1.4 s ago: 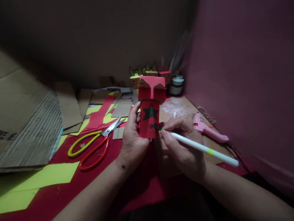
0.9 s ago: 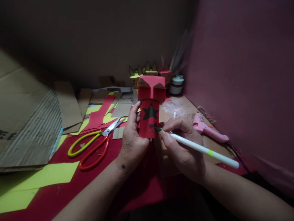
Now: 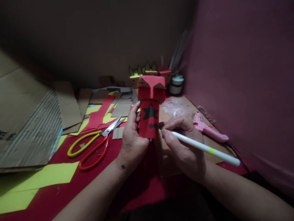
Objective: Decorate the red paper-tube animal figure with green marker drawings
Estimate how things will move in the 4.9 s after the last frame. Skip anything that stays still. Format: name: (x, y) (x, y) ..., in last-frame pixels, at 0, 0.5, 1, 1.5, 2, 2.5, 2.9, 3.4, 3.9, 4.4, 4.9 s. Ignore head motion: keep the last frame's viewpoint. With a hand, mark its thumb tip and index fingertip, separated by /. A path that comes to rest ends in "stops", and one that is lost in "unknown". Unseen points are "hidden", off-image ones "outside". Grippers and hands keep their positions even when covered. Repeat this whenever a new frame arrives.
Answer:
white marker with green tip: (199, 145) (199, 145) (199, 145) (196, 147) (195, 148) (194, 148) (194, 148) (194, 148) (194, 149) (193, 150) (190, 151)
right hand: (163, 131)/(168, 135) (164, 131)/(168, 135) (163, 131)/(167, 135) (161, 134)/(166, 137) (160, 135)/(165, 137) (159, 136)/(164, 138) (159, 135)/(163, 137) (159, 135)/(164, 137) (158, 137)/(163, 139) (157, 137)/(162, 138) (155, 138)/(160, 140)

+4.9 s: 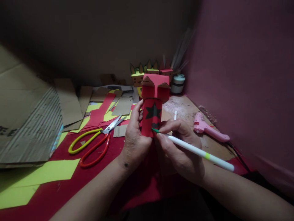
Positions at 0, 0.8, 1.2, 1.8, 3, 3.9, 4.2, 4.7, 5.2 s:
white marker with green tip: (193, 149) (194, 149) (195, 149) (198, 148) (200, 147) (198, 149) stops
left hand: (168, 127)/(149, 100) (167, 127)/(147, 101) (167, 127)/(148, 101) (167, 127)/(147, 100) (169, 127)/(148, 100) (169, 128)/(149, 100) (168, 128)/(148, 100) (165, 126)/(148, 101) (162, 126)/(149, 101)

